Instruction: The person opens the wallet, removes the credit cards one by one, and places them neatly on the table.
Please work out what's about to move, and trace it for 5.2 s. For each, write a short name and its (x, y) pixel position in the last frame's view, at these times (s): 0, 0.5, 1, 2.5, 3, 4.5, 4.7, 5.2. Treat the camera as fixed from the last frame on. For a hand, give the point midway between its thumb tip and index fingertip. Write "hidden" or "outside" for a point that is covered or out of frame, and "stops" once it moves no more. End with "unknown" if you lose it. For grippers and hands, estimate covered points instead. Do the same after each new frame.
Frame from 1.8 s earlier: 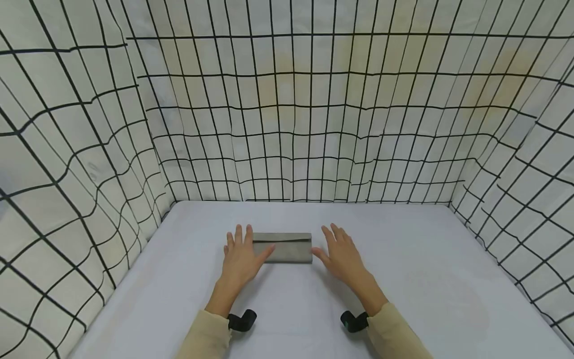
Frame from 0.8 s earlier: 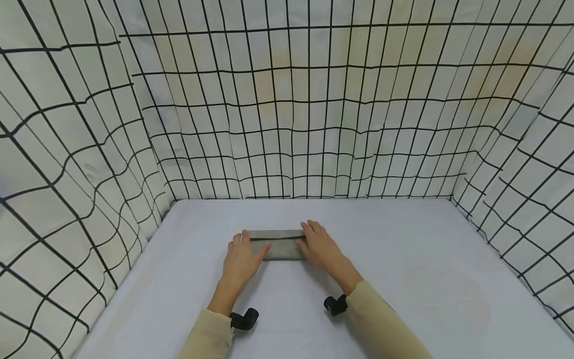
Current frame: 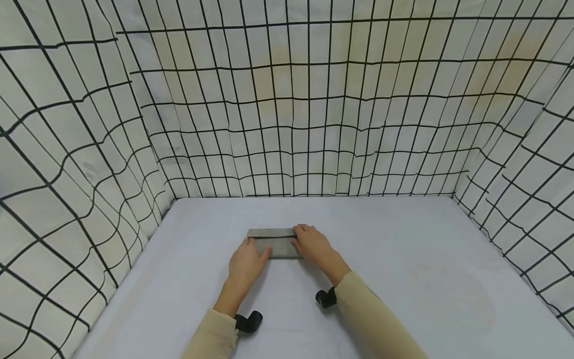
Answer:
right hand: (283, 235) (281, 237) (279, 235) (282, 232) (279, 232) (284, 224) stops

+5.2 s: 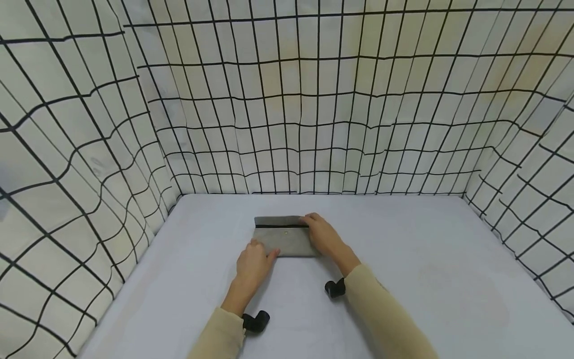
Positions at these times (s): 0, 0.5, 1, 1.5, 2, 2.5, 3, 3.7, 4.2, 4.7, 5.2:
left hand: (259, 249) (259, 250) (258, 248) (260, 248) (258, 241) (252, 236) (242, 227) (238, 230) (240, 244) (242, 260) (243, 264)
right hand: (293, 222) (295, 223) (303, 224) (305, 225) (305, 224) (305, 219) (309, 219) (308, 224) stops

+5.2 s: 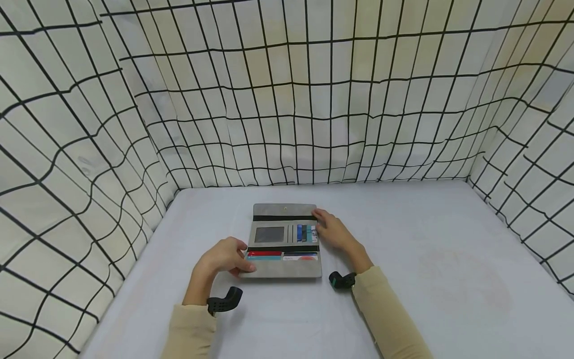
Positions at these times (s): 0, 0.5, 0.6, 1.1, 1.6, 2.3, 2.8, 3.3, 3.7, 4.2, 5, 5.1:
right hand: (304, 216) (303, 217) (304, 217) (303, 216) (301, 218) (298, 227) (297, 238) (297, 250) (298, 258) stops

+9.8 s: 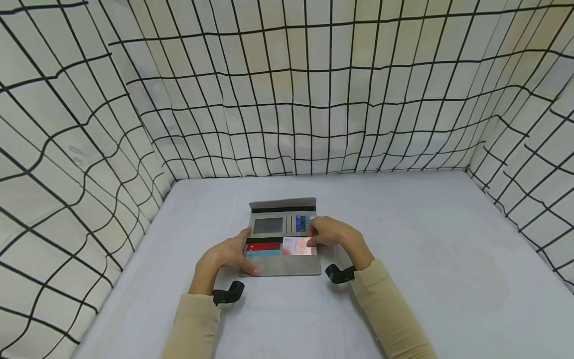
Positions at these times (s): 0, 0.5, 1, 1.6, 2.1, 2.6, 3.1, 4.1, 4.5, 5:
white card with red circles: (299, 246) (299, 245) (299, 244) (305, 232) (329, 217) (336, 205) (336, 198) (333, 194) stops
right hand: (298, 242) (298, 238) (299, 240) (305, 232) (327, 213) (336, 206) (338, 199) (332, 193) stops

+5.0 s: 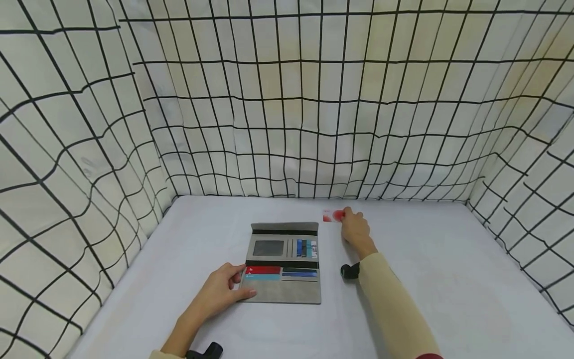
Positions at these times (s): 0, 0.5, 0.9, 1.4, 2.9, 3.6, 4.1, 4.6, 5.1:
right hand: (332, 214) (333, 222) (329, 230) (318, 236) (301, 270) stops

